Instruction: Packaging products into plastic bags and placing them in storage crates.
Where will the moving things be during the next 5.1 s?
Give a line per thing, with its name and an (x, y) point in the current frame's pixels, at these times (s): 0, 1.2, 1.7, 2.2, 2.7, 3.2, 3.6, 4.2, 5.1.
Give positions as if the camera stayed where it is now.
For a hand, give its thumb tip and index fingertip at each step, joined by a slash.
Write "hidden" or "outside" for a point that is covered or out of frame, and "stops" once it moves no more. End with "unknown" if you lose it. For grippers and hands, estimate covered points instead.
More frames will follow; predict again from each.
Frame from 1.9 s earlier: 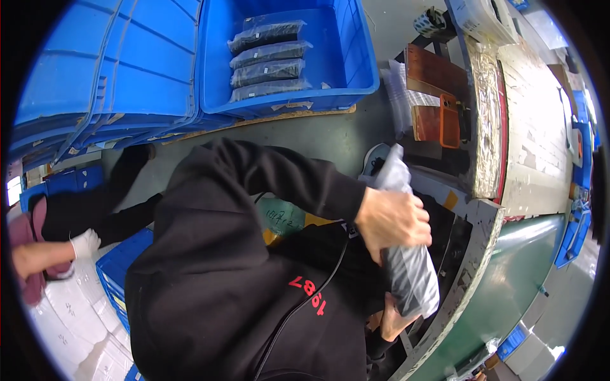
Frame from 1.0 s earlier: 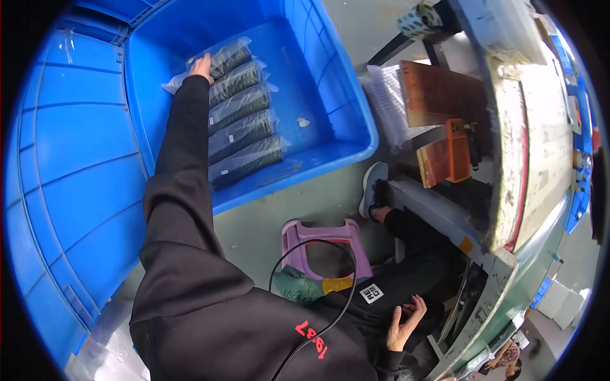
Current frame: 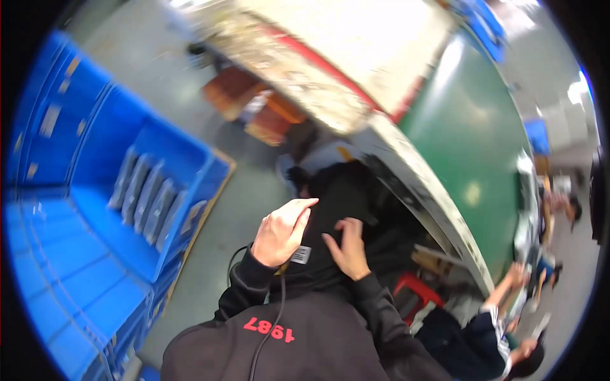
dark product in translucent plastic bag: hidden (517, 236) (514, 226) (462, 184) (480, 197) (492, 183) (486, 193) (480, 195) (98, 203)
left hand: (303, 211)/(309, 201) (339, 242)/(342, 228) (339, 237)/(341, 225) (412, 221)/(423, 198) (492, 177)/(470, 161) (494, 183)/(508, 154) (472, 194)/(513, 190) (482, 215)/(507, 219) (115, 196)/(87, 181)
right hand: (333, 235)/(344, 226) (513, 238)/(510, 248) (505, 231)/(503, 235) (500, 238)/(503, 235) (492, 247)/(512, 230) (498, 224)/(526, 217) (490, 235)/(519, 223) (487, 247)/(515, 236) (265, 242)/(244, 207)

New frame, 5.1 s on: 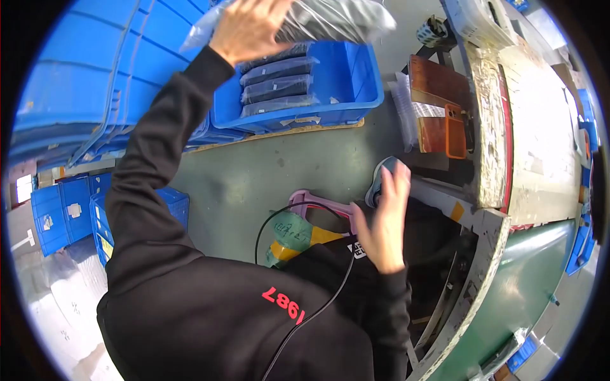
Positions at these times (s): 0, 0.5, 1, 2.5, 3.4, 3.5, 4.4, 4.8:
dark product in translucent plastic bag: (297, 19) (283, 9) (265, 11) (280, 26) stops
dark product in translucent plastic bag: (496, 370) (496, 370) (496, 370) (496, 370) (508, 337) (509, 337) (493, 360) (473, 351)
left hand: (294, 35)/outside (293, 14)/outside (282, 16)/outside (384, 274)/(408, 264) (392, 271)/(406, 257) (392, 271)/(406, 258) (396, 263)/(412, 257) (428, 286)/(448, 270)
right hand: (364, 205)/(393, 168) (320, 146)/(323, 114) (320, 143)/(321, 116) (449, 269)/(469, 257) (486, 356)/(483, 358) (486, 357)/(483, 359) outside/(471, 378) outside

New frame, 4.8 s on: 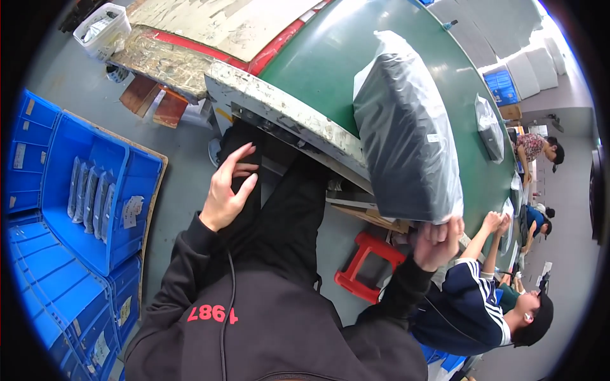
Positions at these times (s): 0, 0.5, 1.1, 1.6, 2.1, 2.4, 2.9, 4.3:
dark product in translucent plastic bag: (408, 133) (402, 163) (347, 150) (202, 174) (75, 231) (74, 184) (107, 170) (107, 174)
left hand: (253, 177)/(251, 146) (345, 180)/(333, 131) (307, 165)/(301, 146) (169, 208)/(177, 183) (84, 234)/(72, 244) (82, 180)/(73, 195) (125, 173)/(111, 188) (243, 202)/(236, 171)
right hand: (451, 218)/(451, 219) (319, 243)/(314, 247) (273, 230)/(274, 227) (288, 241)/(285, 243) (254, 225)/(254, 229) (241, 232)/(243, 235) (238, 223)/(241, 228) (405, 104)/(408, 117)

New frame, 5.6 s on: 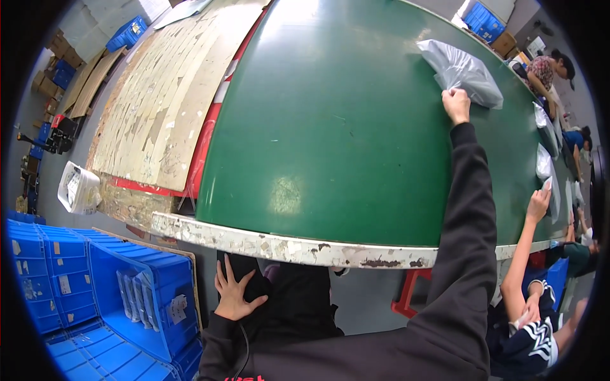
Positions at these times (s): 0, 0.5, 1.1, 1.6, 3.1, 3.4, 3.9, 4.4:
dark product in translucent plastic bag: (462, 73) (270, 283) (184, 322) (188, 318) (159, 256) (157, 262) (141, 269) (141, 269)
left hand: (266, 299)/(252, 273) (253, 293)/(210, 277) (211, 308)/(159, 283) (193, 335)/(159, 309) (162, 264)/(157, 257) (173, 271)/(173, 263) (157, 266)/(157, 261) (250, 274)/(267, 268)
right hand: (446, 90)/(448, 97) (344, 294)/(350, 309) (324, 296)/(359, 204) (269, 317)/(254, 275) (175, 295)/(158, 286) (197, 292)/(180, 278) (256, 289)/(249, 264) (313, 283)/(316, 281)

